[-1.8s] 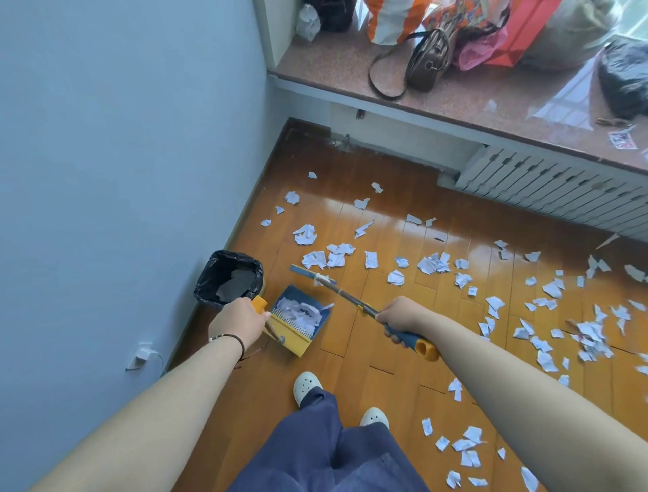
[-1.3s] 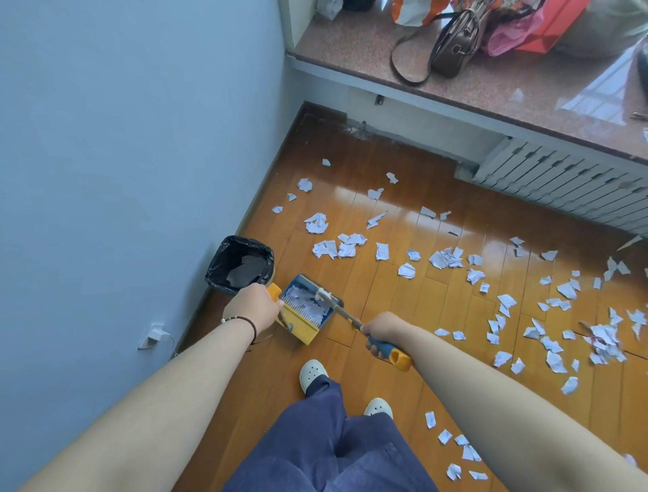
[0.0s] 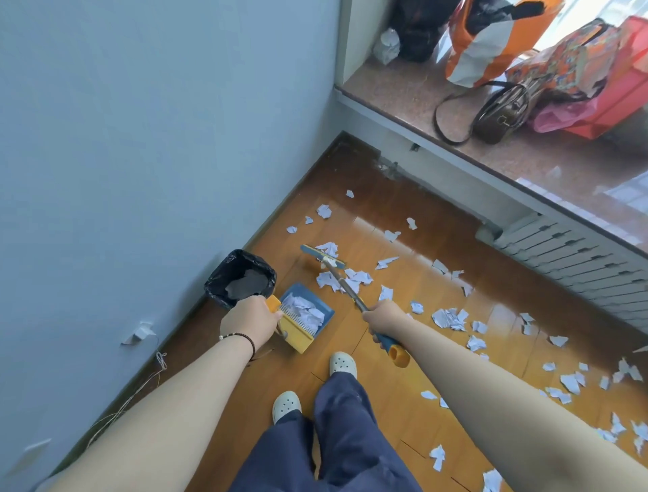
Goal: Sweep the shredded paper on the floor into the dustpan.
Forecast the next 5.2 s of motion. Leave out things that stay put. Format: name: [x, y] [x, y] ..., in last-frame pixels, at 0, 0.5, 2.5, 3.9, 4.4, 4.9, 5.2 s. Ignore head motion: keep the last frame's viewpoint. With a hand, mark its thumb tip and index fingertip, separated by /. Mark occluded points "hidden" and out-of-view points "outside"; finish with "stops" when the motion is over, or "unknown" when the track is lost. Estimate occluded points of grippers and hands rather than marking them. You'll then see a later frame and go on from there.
blue and yellow broom: [346, 287] [351, 292] [360, 278] [375, 297] [390, 272] [367, 295] [377, 286]
blue and yellow long-handled dustpan: [300, 321] [315, 302] [318, 292] [337, 305] [334, 300] [331, 302] [327, 303]
pile of shredded white paper: [303, 312] [319, 293] [322, 282] [342, 294] [342, 285] [336, 291] [332, 291]
left hand: [279, 308]/[264, 313] [294, 288]/[281, 296] [294, 280]/[284, 290] [317, 287]/[304, 291] [313, 288]/[301, 293] [313, 286]/[300, 289] [304, 290]/[291, 293]
right hand: [368, 316]/[367, 324] [374, 308]/[371, 314] [389, 291]/[389, 297] [397, 318]/[397, 325] [401, 287]/[400, 293] [387, 312]/[388, 317] [405, 305]/[406, 314]

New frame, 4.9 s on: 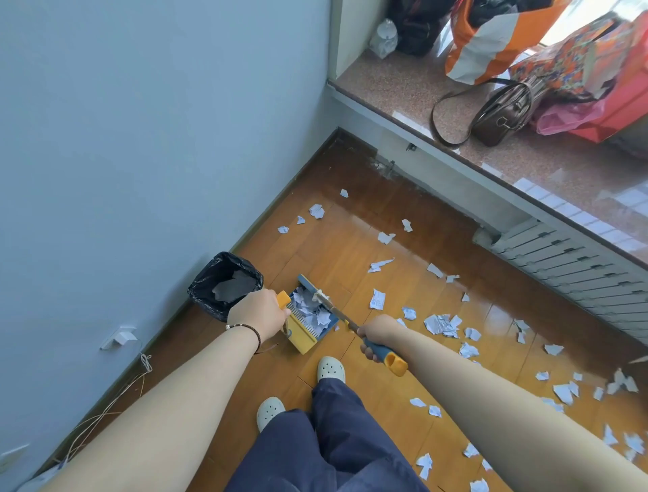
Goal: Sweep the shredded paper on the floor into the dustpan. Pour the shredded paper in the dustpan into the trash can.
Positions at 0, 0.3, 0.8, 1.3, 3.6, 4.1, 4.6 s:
blue and yellow broom: [342, 317] [353, 308] [353, 333] [299, 381] outside outside outside
blue and yellow long-handled dustpan: [305, 323] [300, 324] [270, 342] [238, 385] outside outside outside
pile of shredded white paper: [311, 310] [307, 311] [281, 326] [253, 368] outside outside outside
left hand: [286, 305]/[272, 308] [276, 310]/[262, 312] [237, 329]/[221, 338] [215, 369]/[199, 371] outside outside outside
right hand: [364, 336]/[363, 342] [382, 329]/[383, 339] [373, 359]/[371, 367] [309, 405]/[307, 413] outside outside outside

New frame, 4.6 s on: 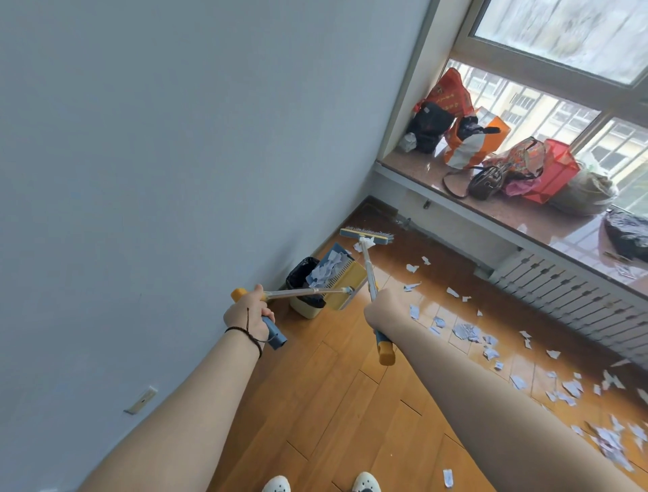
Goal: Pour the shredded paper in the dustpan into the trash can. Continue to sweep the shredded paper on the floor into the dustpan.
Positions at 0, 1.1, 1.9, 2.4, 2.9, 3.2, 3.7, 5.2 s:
blue and yellow broom: [371, 276] [356, 271] [355, 265] [373, 267] [422, 257] [453, 238] [438, 209] [417, 195]
blue and yellow long-handled dustpan: [334, 280] [322, 264] [324, 256] [341, 257] [402, 248] [430, 237] [416, 211] [395, 192]
pile of shredded white paper: [328, 268] [305, 266] [310, 287] stops
left hand: [263, 288]/[259, 304] [245, 310]/[236, 315] [248, 301]/[242, 308] [285, 252]/[282, 261] [382, 229]/[371, 237] [404, 215]/[398, 221] [404, 200]/[400, 201] [387, 189]/[382, 193]
right hand: [379, 307]/[377, 311] [368, 308]/[366, 309] [366, 301]/[367, 302] [383, 300]/[382, 302] [430, 286]/[427, 287] [461, 259]/[458, 261] [443, 222]/[446, 220] [443, 198]/[441, 202]

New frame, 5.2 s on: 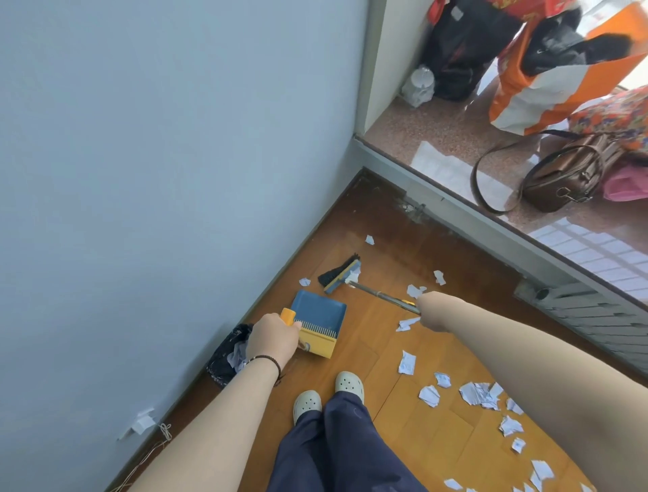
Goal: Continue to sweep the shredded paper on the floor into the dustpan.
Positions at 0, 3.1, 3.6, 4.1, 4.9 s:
blue and yellow broom: [381, 295] [390, 346] [380, 367] [436, 370] [513, 320]
blue and yellow long-handled dustpan: [316, 325] [335, 339] [335, 367] [361, 376] [428, 360]
left hand: [298, 319]/[286, 332] [316, 334]/[302, 339] [317, 358]/[306, 363] [343, 364]/[329, 371] [410, 366]/[397, 369]
right hand: [430, 314]/[427, 314] [411, 368]/[413, 377] [396, 394]/[394, 403] [451, 420]/[442, 421] [517, 339]/[518, 341]

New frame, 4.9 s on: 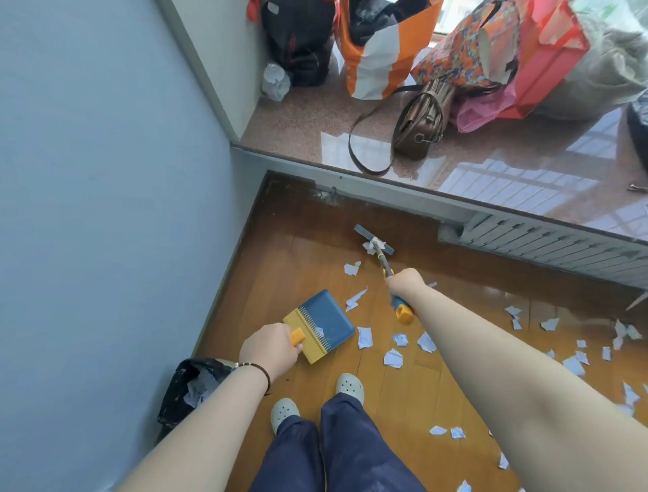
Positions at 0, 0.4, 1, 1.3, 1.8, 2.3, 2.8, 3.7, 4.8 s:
blue and yellow broom: [385, 264] [375, 295] [427, 378] [442, 409] [393, 411] [404, 429] [413, 451] [398, 421] [364, 406]
blue and yellow long-handled dustpan: [317, 328] [328, 329] [347, 363] [346, 384] [339, 402] [335, 414] [335, 423] [332, 422] [299, 412]
left hand: [301, 340]/[290, 346] [311, 341]/[302, 347] [319, 361]/[307, 364] [318, 375]/[306, 378] [321, 391]/[312, 390] [320, 397]/[308, 397] [314, 406]/[305, 407] [308, 404]/[296, 406] [270, 387]/[255, 395]
right hand: [390, 280]/[397, 281] [386, 320]/[389, 316] [461, 421]/[460, 422] [472, 455]/[474, 459] [407, 448]/[404, 447] [431, 475]/[429, 482] [412, 481]/outside [397, 453]/[396, 458] [367, 429]/[369, 438]

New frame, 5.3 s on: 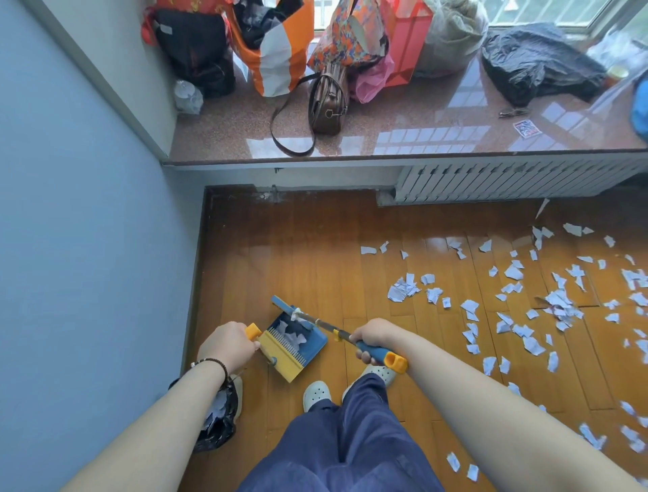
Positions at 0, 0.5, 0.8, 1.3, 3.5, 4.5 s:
blue and yellow broom: [328, 327] [382, 290] [432, 249] [463, 218] [476, 270] [463, 296]
blue and yellow long-handled dustpan: [291, 346] [320, 318] [375, 274] [415, 236] [452, 268] [435, 282]
left hand: [256, 339]/[247, 349] [291, 312]/[281, 323] [342, 275]/[336, 283] [395, 233]/[392, 238] [434, 263]/[426, 266] [413, 277]/[404, 280]
right hand: [355, 339]/[355, 346] [402, 309]/[405, 319] [449, 270]/[447, 277] [470, 234]/[471, 238] [491, 289]/[497, 291] [474, 317]/[475, 318]

